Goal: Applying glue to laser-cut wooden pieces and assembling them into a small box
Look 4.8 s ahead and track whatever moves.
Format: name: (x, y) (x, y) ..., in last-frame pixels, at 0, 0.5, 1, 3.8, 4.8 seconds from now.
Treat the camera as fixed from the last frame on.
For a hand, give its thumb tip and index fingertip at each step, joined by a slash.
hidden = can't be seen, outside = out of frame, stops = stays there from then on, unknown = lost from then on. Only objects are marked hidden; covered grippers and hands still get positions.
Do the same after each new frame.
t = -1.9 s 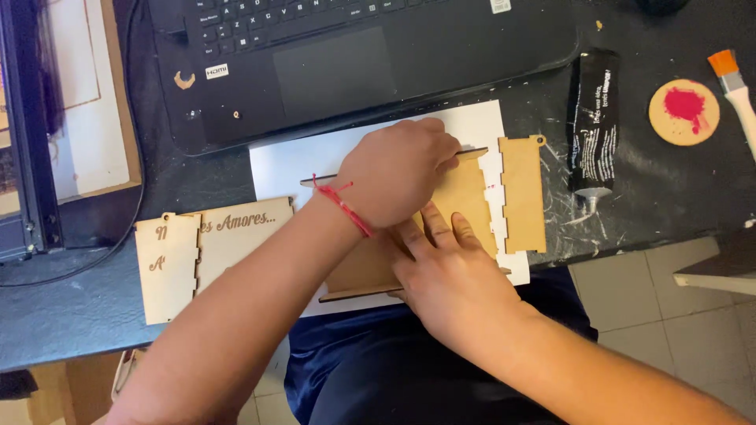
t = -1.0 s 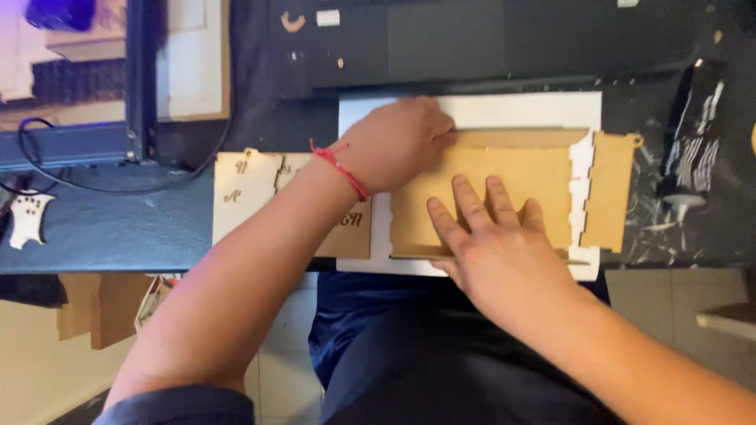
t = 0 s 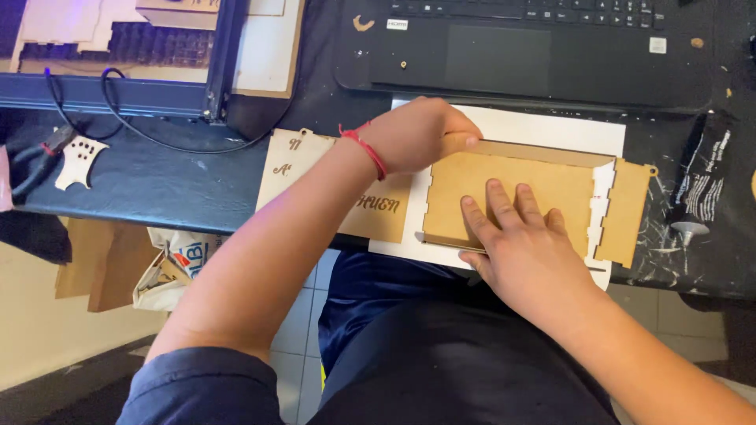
black glue tube: (702, 175) (702, 175) (702, 175) (702, 175) outside
partly assembled wooden box: (510, 202) (511, 206) (505, 201) (495, 199) (495, 199)
left hand: (475, 138)/(441, 142) (474, 139)/(449, 157) (497, 149)/(467, 161) (493, 388)/(493, 379) (631, 408)/(634, 379)
right hand: (464, 257)/(469, 201) (466, 258)/(466, 204) (469, 249)/(468, 200) (715, 183)/(738, 173) outside

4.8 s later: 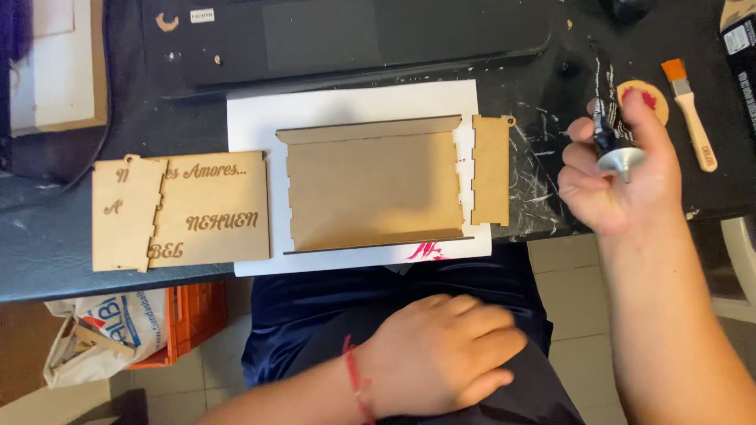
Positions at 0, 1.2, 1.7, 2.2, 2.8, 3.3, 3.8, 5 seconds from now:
black glue tube: (610, 118) (585, 75) (581, 69) (576, 74) (573, 90) (576, 96) (575, 101) (570, 103)
left hand: (512, 378)/(514, 345) (531, 302)/(556, 264) (530, 299)/(554, 264) (530, 299)/(551, 263) stops
right hand: (630, 94)/(598, 111) (519, 103)/(521, 101) (501, 101)/(511, 108) (495, 100)/(509, 117) (499, 110)/(510, 117) (499, 113)/(515, 104) stops

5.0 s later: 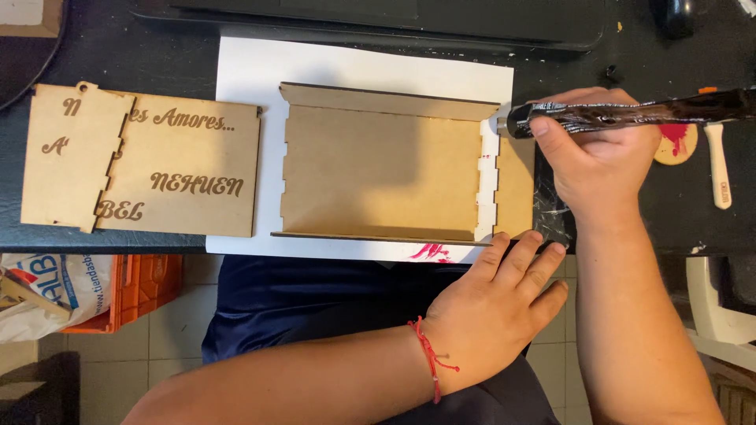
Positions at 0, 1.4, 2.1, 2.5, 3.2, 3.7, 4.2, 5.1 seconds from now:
black glue tube: (628, 112) (603, 133) (592, 138) (593, 143) (596, 156) (589, 178) (584, 173) (587, 230)
partly assembled wooden box: (382, 165) (383, 166) (385, 176) (384, 175) (382, 176) (383, 176) (381, 178) (380, 185)
left hand: (538, 315)/(561, 282) (332, 256)/(301, 181) (329, 247)/(307, 178) (328, 245)/(308, 177) (333, 236)/(307, 178) (332, 236)/(306, 177) (332, 230)/(306, 178) (336, 238)/(309, 183)
right hand: (535, 113)/(557, 110) (521, 139)/(540, 139) (528, 140)/(557, 129) (530, 150)/(555, 138) (540, 165)/(557, 156) (518, 184)/(540, 171) (523, 177)/(542, 161) (532, 235)/(552, 218)

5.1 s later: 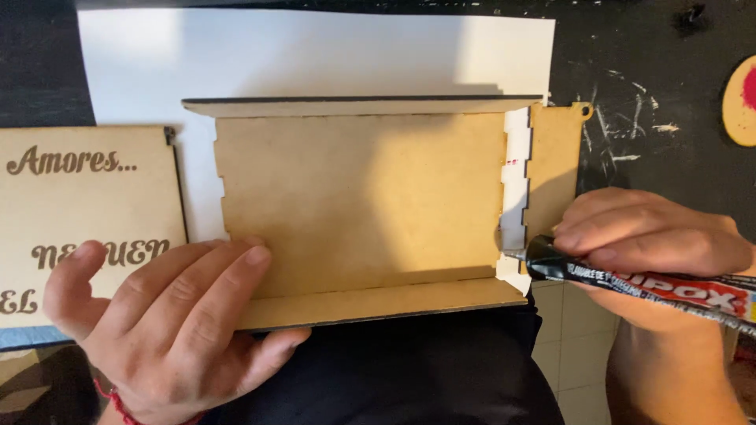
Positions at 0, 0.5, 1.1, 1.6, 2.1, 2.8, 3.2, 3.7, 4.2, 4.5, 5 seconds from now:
black glue tube: (656, 287) (639, 293) (651, 291) (658, 334) (655, 329) (675, 283) (666, 260) (666, 250) (666, 260) (677, 252) (688, 191)
partly assembled wooden box: (361, 208) (361, 213) (359, 230) (347, 223) (346, 224) (351, 226) (351, 229) (353, 231) (354, 233) (355, 231) (356, 223)
left hand: (303, 337)/(255, 252) (299, 336)/(259, 254) (200, 337)/(249, 257) (226, 319)/(255, 269) (235, 323)/(256, 269) (216, 318)/(252, 259) (201, 338)/(254, 263) (198, 345)/(247, 262) (210, 361)/(244, 253) (206, 338)/(246, 256) (251, 331)/(259, 257)
right hand: (572, 282)/(601, 263) (670, 283)/(592, 269) (647, 291)/(650, 273) (635, 325)/(619, 309) (630, 323)/(611, 305) (633, 297)/(662, 267) (616, 276)/(625, 240) (602, 255)/(635, 234) (603, 267)/(630, 243) (612, 256)/(646, 232) (622, 201)/(662, 185)

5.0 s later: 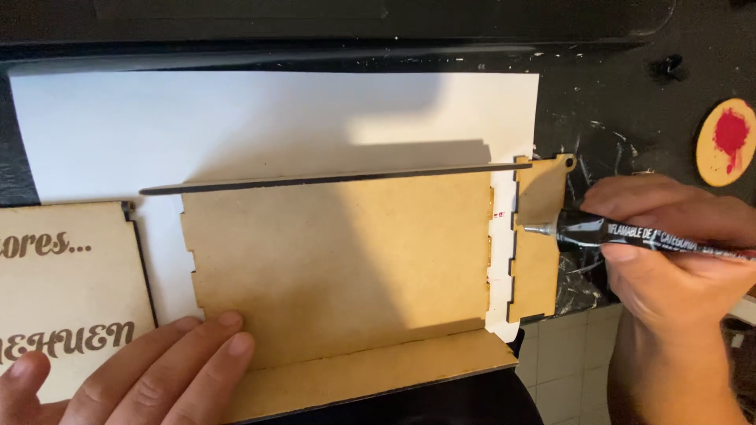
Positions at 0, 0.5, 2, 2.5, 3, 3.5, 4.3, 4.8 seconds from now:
black glue tube: (667, 242) (665, 248) (691, 168) outside outside (730, 97) (676, 98) (676, 98)
narrow notched wooden side panel with hinge hole: (537, 238) (537, 238) (537, 238) (537, 238) (537, 238) (537, 238) (537, 238) (512, 244)
partly assembled wooden box: (340, 281) (344, 280) (347, 288) (354, 318) (351, 378) outside (363, 389) (370, 382)
left hand: (230, 419)/(236, 326) (227, 413)/(236, 325) outside/(236, 332) outside/(226, 365) outside/(208, 422) outside outside/(212, 417) outside/(219, 422)
right hand: (604, 249)/(641, 232) (586, 238)/(616, 227) (606, 171)/(624, 150) outside unknown

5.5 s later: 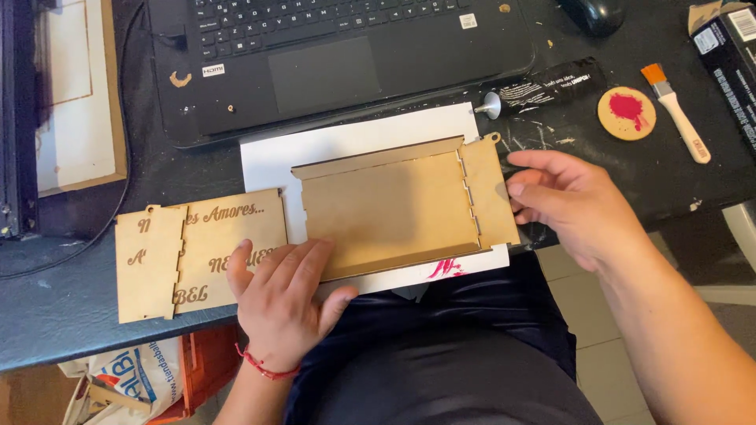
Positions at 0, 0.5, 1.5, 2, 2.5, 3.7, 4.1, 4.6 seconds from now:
narrow notched wooden side panel with hinge hole: (489, 192) (487, 190) (485, 191) (484, 195) (480, 203) (480, 200) (483, 205) (484, 208)
partly assembled wooden box: (386, 211) (388, 208) (383, 205) (381, 206) (374, 207) (398, 223) (395, 226) (396, 230)
left hand: (355, 290)/(328, 245) (353, 280)/(327, 246) (350, 277)/(332, 244) (341, 295)/(333, 233) (322, 291)/(324, 240) (423, 151)/(417, 158) (412, 152)/(417, 161) (419, 159)/(422, 158)
right hand: (511, 190)/(508, 160) (487, 187)/(475, 186) (471, 184)/(472, 200) (473, 181)/(498, 206) (472, 191)/(501, 215) (455, 165)/(480, 184) (459, 168)/(482, 186) (459, 171)/(489, 185)

